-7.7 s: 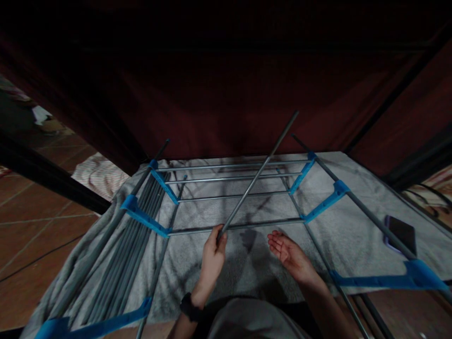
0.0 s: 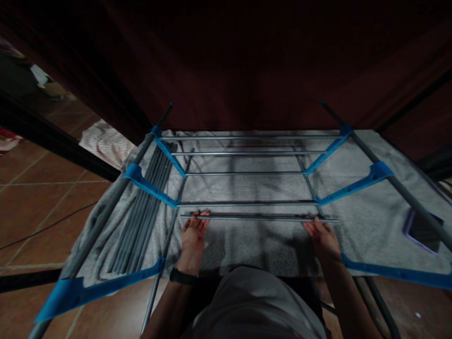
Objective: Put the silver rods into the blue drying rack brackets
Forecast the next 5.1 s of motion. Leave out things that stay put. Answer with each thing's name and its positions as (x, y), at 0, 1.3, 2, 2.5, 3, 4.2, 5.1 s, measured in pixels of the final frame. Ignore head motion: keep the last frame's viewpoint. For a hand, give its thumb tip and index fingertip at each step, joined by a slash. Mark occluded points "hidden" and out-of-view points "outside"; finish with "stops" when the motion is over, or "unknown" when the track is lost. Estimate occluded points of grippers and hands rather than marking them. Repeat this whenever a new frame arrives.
left hand: (196, 215)/(197, 214) (225, 217)/(215, 221) (232, 215)/(227, 221) (232, 216)/(228, 220) (233, 217)/(231, 220) (202, 212)/(198, 215) (202, 210)/(196, 220)
right hand: (313, 217)/(319, 226) (309, 219)/(315, 226) (308, 221)/(310, 220) (306, 219)/(308, 223) (305, 221)/(308, 223) (305, 218)/(311, 224) (307, 220)/(316, 228)

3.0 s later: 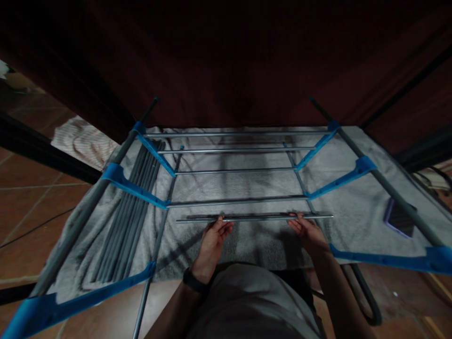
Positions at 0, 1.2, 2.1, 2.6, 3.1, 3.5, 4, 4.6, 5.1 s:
left hand: (226, 215)/(224, 219) (194, 212)/(189, 215) (194, 210)/(187, 220) (197, 211)/(188, 220) (213, 215)/(204, 218) (216, 214)/(206, 220) (244, 227)/(242, 230) (240, 228)/(251, 221) (238, 229)/(249, 222)

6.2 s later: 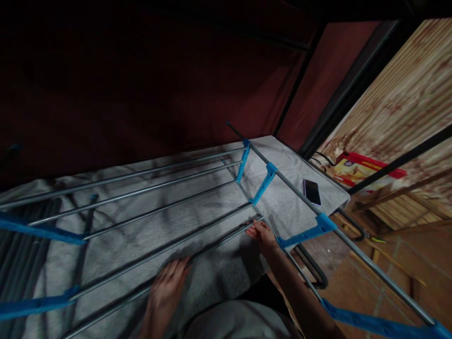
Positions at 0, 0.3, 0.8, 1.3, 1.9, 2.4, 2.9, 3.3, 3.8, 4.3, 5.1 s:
silver metal rod: (181, 266) (185, 262) (185, 263) (188, 262) (196, 257) (208, 250) (222, 241) (227, 239) stops
left hand: (187, 269)/(190, 260) (187, 272)/(192, 261) (180, 271)/(185, 263) (181, 272)/(185, 264) (175, 274)/(180, 267) (161, 278)/(167, 273) (166, 277)/(172, 269) (164, 277)/(170, 271) (171, 277)/(175, 268) (172, 276)/(178, 268) (181, 271)/(186, 265)
right hand: (251, 219)/(257, 226) (253, 217)/(257, 224) (259, 213)/(262, 219) (252, 220)/(255, 220) (249, 220)/(253, 221) (253, 219)/(260, 223) (251, 223)/(259, 227) stops

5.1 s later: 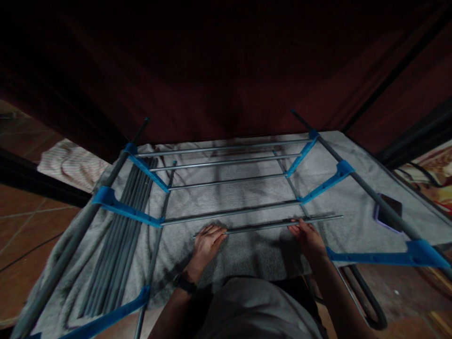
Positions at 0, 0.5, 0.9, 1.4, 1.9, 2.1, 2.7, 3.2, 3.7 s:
silver metal rod: (268, 226) (269, 226) (259, 225) (249, 221) (238, 220) (230, 220) (226, 223) (221, 224) (219, 225)
left hand: (225, 235)/(229, 233) (225, 235)/(229, 232) (209, 231)/(210, 228) (201, 221)/(199, 219) (203, 216)/(199, 224) (188, 217)/(186, 221) (205, 222)/(197, 228) (210, 226)/(203, 230) (210, 223)/(203, 230)

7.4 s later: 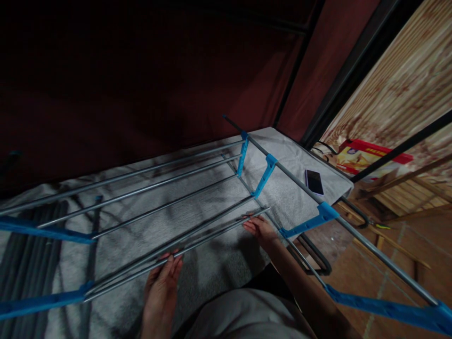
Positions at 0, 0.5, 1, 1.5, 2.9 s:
silver metal rod: (186, 250) (173, 258) (177, 260) (173, 266) (173, 265)
left hand: (174, 255)/(165, 260) (164, 259)/(155, 271) (181, 259)/(172, 264) (181, 256)/(174, 269) (185, 258)/(178, 262)

